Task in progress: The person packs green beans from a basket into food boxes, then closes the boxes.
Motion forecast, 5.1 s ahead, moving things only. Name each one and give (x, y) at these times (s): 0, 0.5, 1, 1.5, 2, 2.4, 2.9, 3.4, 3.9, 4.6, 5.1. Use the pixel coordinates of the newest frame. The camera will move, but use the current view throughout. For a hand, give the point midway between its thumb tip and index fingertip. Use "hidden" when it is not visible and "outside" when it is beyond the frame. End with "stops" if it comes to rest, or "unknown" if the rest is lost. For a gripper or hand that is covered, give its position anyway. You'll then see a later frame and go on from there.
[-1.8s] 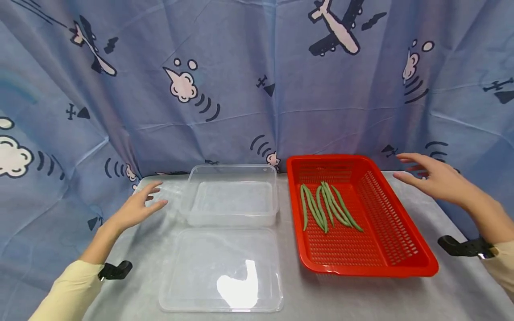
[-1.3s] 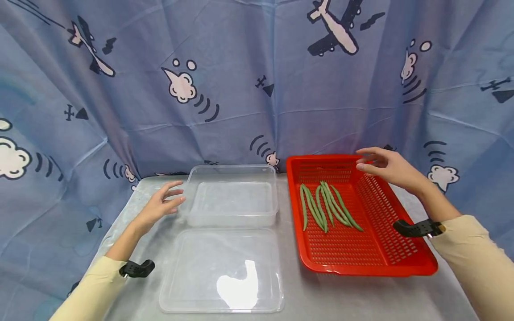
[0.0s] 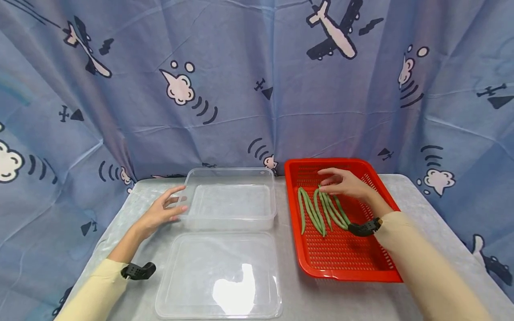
green bean: (312, 210) (312, 210) (312, 210) (312, 210) (312, 210) (313, 207) (312, 206) (319, 196) (326, 186) (325, 179) (314, 177)
right hand: (328, 181) (318, 186) (315, 189) (312, 196) (312, 198) (315, 195) (317, 193) (329, 177) (339, 165) (339, 157) (324, 154)

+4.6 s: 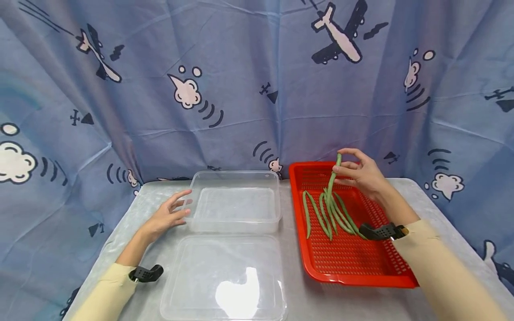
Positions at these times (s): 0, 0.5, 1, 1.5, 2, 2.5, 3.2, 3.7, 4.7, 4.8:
green bean: (331, 182) (319, 180) (299, 176) (275, 174) (255, 180) (249, 185) (244, 189) (236, 191) (235, 203) (235, 203)
right hand: (345, 160) (330, 157) (309, 152) (284, 152) (263, 157) (257, 163) (255, 169) (249, 172) (276, 161) (279, 161)

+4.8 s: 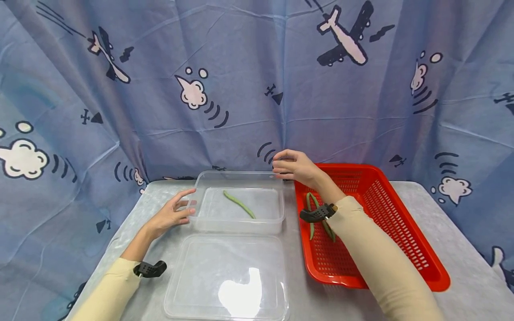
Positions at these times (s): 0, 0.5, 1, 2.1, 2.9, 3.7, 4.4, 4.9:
right hand: (283, 162) (300, 161) (327, 169) (340, 195) (341, 199) (341, 194) (341, 191) (344, 185)

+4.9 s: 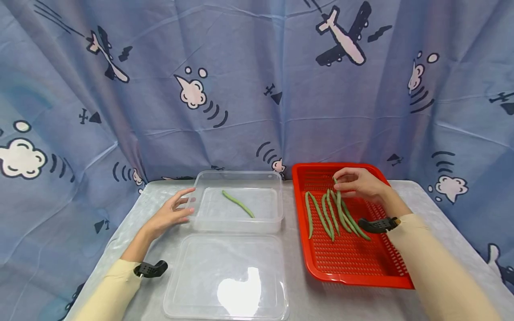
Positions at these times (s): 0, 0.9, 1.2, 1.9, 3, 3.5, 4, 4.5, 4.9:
green bean: (339, 206) (322, 189) (315, 186) (287, 176) (232, 193) (235, 200) (233, 206) stops
right hand: (342, 184) (330, 165) (322, 161) (296, 151) (241, 174) (244, 176) (262, 166) (305, 164) (330, 172)

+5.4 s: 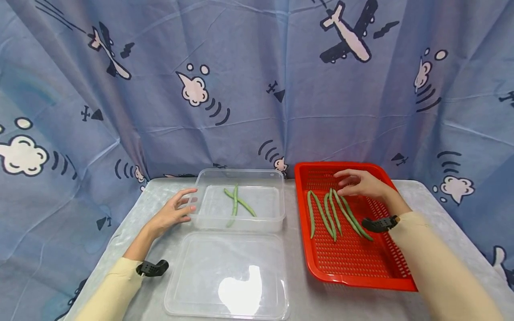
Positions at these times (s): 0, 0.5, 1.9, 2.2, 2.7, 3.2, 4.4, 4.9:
green bean: (343, 211) (343, 211) (345, 211) (344, 210) (345, 202) (344, 194) (309, 178) (286, 178)
right hand: (345, 185) (345, 192) (344, 195) (344, 193) (348, 177) (350, 170) (316, 152) (293, 153)

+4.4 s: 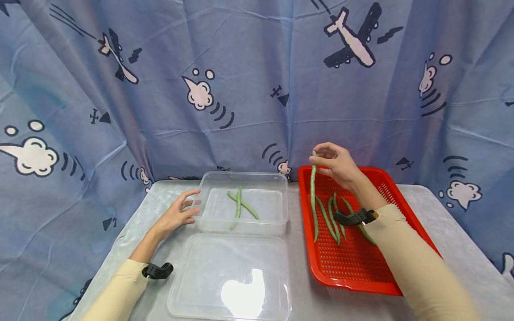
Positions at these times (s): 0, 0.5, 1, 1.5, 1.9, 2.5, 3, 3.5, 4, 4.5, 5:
green bean: (312, 181) (289, 181) (265, 184) (252, 192) (249, 195) (247, 199) (250, 205) stops
right hand: (320, 156) (296, 156) (273, 158) (259, 167) (256, 172) (256, 177) (256, 176) (268, 167) (288, 159) (318, 158) (338, 168)

